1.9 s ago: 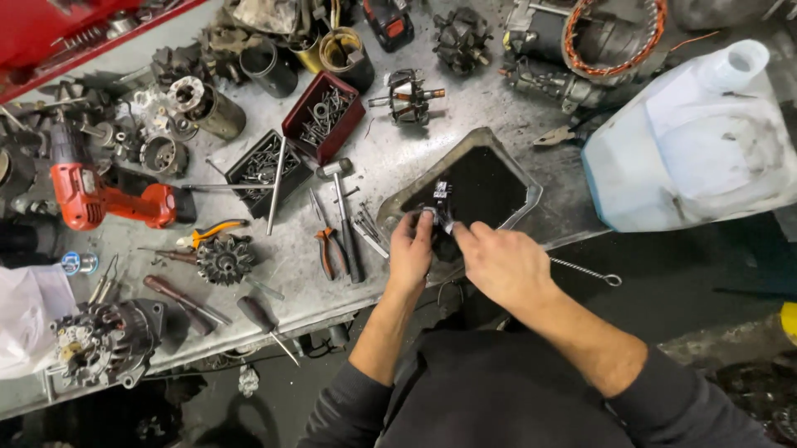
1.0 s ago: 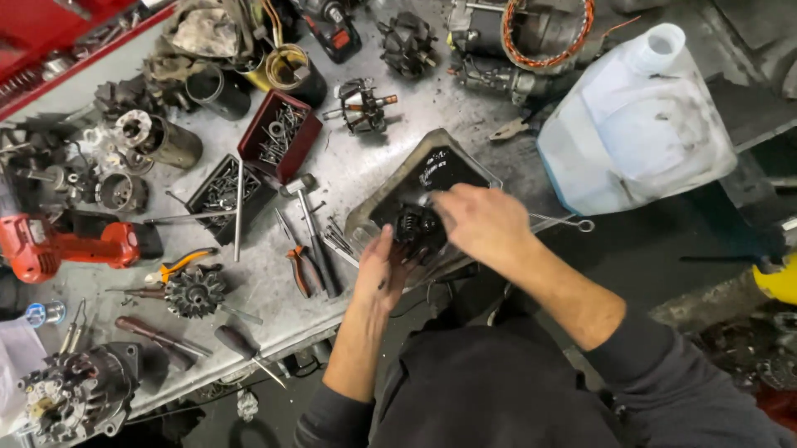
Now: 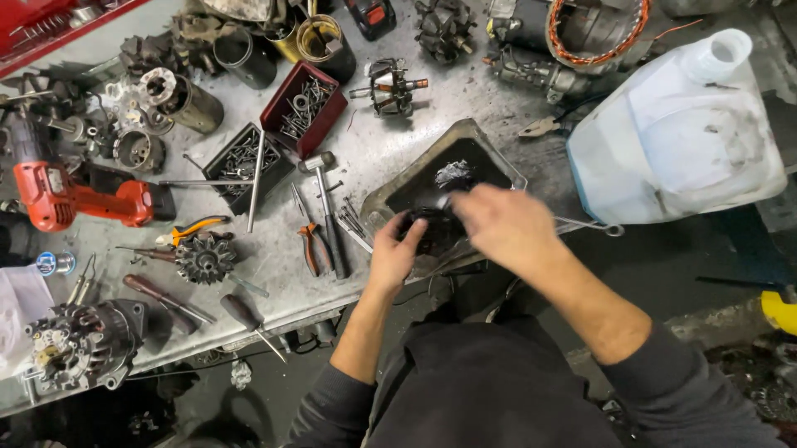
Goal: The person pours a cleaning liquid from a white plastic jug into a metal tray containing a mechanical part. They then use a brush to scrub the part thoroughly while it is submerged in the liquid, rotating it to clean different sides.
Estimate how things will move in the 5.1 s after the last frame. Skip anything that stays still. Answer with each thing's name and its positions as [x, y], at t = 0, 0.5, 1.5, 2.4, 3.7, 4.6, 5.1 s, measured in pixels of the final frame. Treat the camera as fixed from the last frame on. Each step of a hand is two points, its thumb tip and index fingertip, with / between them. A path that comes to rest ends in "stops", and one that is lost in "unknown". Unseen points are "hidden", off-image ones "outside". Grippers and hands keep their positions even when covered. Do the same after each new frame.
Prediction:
black alternator voltage regulator: [433, 230] [430, 220] [424, 230] [420, 201] [426, 217] [417, 197] [425, 202]
cleaning brush with twisted wire handle: [451, 203] [456, 199] [456, 221] [462, 215] [451, 223] stops
right hand: [474, 211]/[465, 199] [471, 215]/[461, 203] [476, 234]/[460, 219] [478, 237]/[460, 217] [466, 232]/[457, 220] stops

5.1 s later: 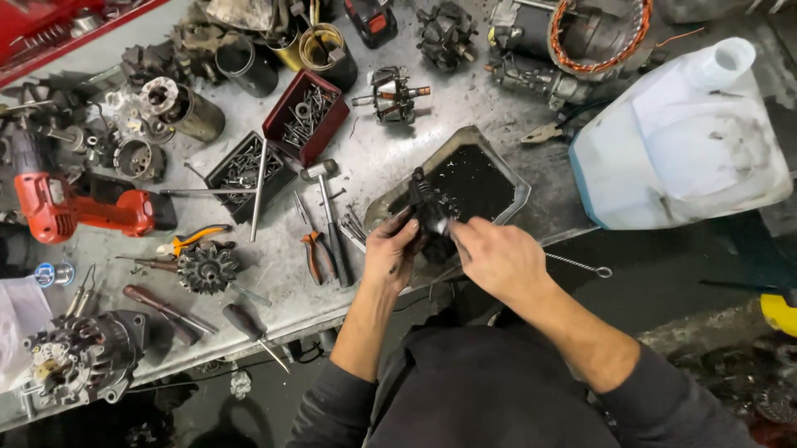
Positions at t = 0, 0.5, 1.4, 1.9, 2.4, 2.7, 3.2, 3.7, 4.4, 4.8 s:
black alternator voltage regulator: [425, 205] [422, 209] [415, 200] [420, 208] [420, 216] [414, 217] [413, 214] [411, 209] [412, 207] [409, 215]
cleaning brush with twisted wire handle: [450, 228] [473, 204] [446, 228] [481, 209] [477, 190] [436, 229] [440, 228] [440, 231] [438, 222] [436, 247]
left hand: [414, 222]/[413, 209] [407, 221]/[409, 207] [414, 218]/[410, 208] [414, 225]/[411, 218] [397, 227]/[404, 219] [403, 226]/[406, 217] [406, 223]/[404, 215] [407, 225]/[404, 217] [403, 227]/[403, 218] [395, 231]/[398, 221]
right hand: [462, 235]/[458, 224] [485, 214]/[487, 216] [457, 235]/[453, 227] [484, 214]/[481, 209] [488, 202]/[488, 202] [450, 243]/[441, 230] [445, 242]/[439, 229] [445, 238]/[443, 236] [452, 227]/[447, 215] [452, 254]/[440, 238]

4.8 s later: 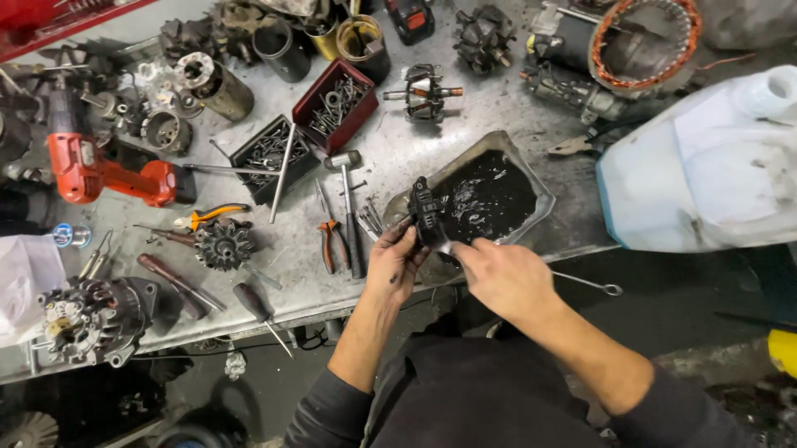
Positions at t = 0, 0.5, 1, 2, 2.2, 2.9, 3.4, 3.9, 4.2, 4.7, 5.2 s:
black alternator voltage regulator: [425, 214] [419, 211] [428, 215] [428, 211] [427, 207] [412, 210] [438, 240] [415, 211] [422, 217] [419, 213] [413, 206]
cleaning brush with twisted wire handle: [452, 249] [458, 238] [455, 234] [451, 238] [457, 248] [454, 236] [457, 214] [460, 230] [450, 210] [447, 236] [449, 230]
right hand: [468, 257]/[457, 240] [472, 258]/[460, 237] [456, 244]/[455, 241] [458, 244]/[458, 240] [464, 251]/[464, 249] [463, 250]/[456, 231] [473, 236]/[461, 217] [474, 241]/[462, 222] [470, 225]/[463, 213] [462, 254]/[451, 234] [452, 240]/[449, 227]

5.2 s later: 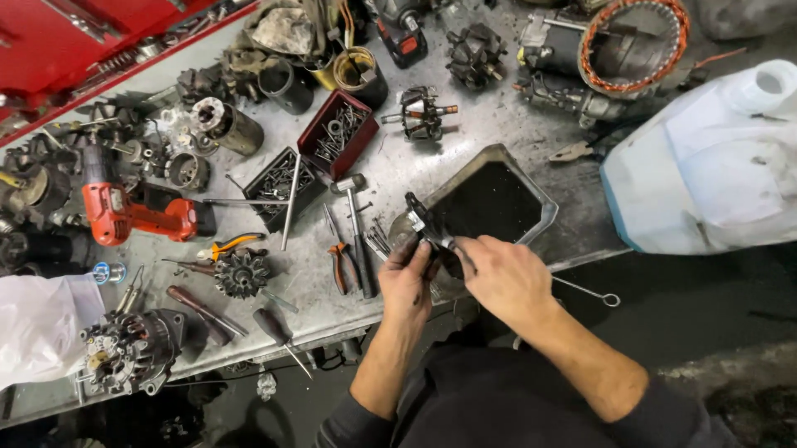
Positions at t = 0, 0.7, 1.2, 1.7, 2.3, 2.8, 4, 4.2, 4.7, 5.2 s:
black alternator voltage regulator: [423, 224] [416, 218] [427, 227] [437, 230] [436, 241] [451, 251] [453, 224] [459, 227] [456, 236] [440, 238]
cleaning brush with twisted wire handle: [456, 246] [455, 255] [480, 253] [473, 240] [493, 228] [495, 217] [540, 216] [540, 222] [536, 226] [534, 227]
left hand: [422, 244]/[420, 235] [411, 237]/[410, 224] [416, 242]/[418, 231] [424, 251]/[423, 241] [431, 261]/[416, 238] [440, 267]/[429, 252] [431, 235]/[438, 229] [446, 239]/[449, 225] [449, 237]/[448, 221] [433, 229]/[432, 223]
right hand: [459, 256]/[456, 244] [465, 261]/[464, 252] [480, 262]/[478, 250] [481, 246]/[480, 241] [503, 233]/[505, 230] [494, 229]/[502, 214] [543, 226]/[544, 218] [546, 229]/[545, 221] [541, 234]/[541, 225] [538, 237]/[540, 225]

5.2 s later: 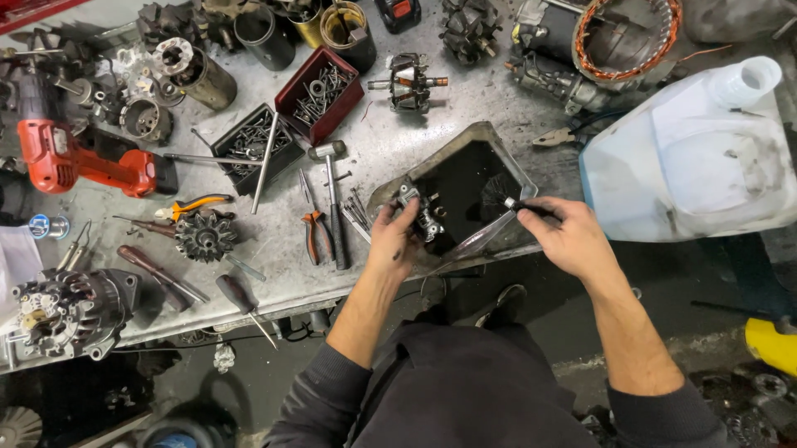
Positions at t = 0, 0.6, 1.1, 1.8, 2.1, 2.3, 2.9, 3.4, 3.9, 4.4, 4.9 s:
black alternator voltage regulator: [421, 213] [426, 221] [433, 231] [435, 211] [433, 212] [437, 214] [442, 231] [427, 224] [434, 216] [434, 223] [434, 209]
cleaning brush with twisted wire handle: [518, 205] [487, 214] [482, 210] [460, 231] [462, 215] [460, 222] [454, 200] [469, 199] [473, 231] [482, 218] [482, 214]
left hand: [415, 203]/[413, 196] [407, 206]/[429, 203] [418, 226]/[425, 213] [437, 223]/[433, 198] [438, 222]/[431, 199] [439, 223]/[434, 200] [445, 245]/[440, 225] [433, 235]/[432, 222] [427, 224]/[429, 200] [422, 206]/[427, 205] [418, 198]/[424, 201]
right hand: [522, 215]/[524, 204] [496, 220]/[498, 218] [492, 219]/[491, 212] [473, 246]/[475, 243] [473, 234]/[474, 234] [471, 234]/[475, 234] [483, 210]/[477, 204] [487, 214]/[475, 203] [493, 253]/[479, 232] [504, 242]/[487, 213] [499, 230]/[488, 213]

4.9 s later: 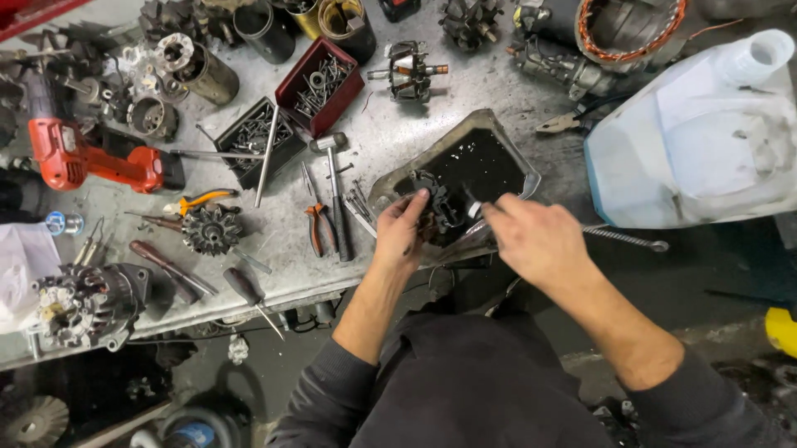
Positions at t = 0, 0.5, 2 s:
black alternator voltage regulator: [435, 207] [425, 212] [386, 206]
cleaning brush with twisted wire handle: [482, 210] [478, 224] [493, 181]
left hand: [418, 196]/[424, 199] [412, 196]/[410, 191] [366, 199]/[372, 195]
right hand: [499, 225]/[488, 209] [494, 245]/[483, 222] [517, 208]/[496, 177]

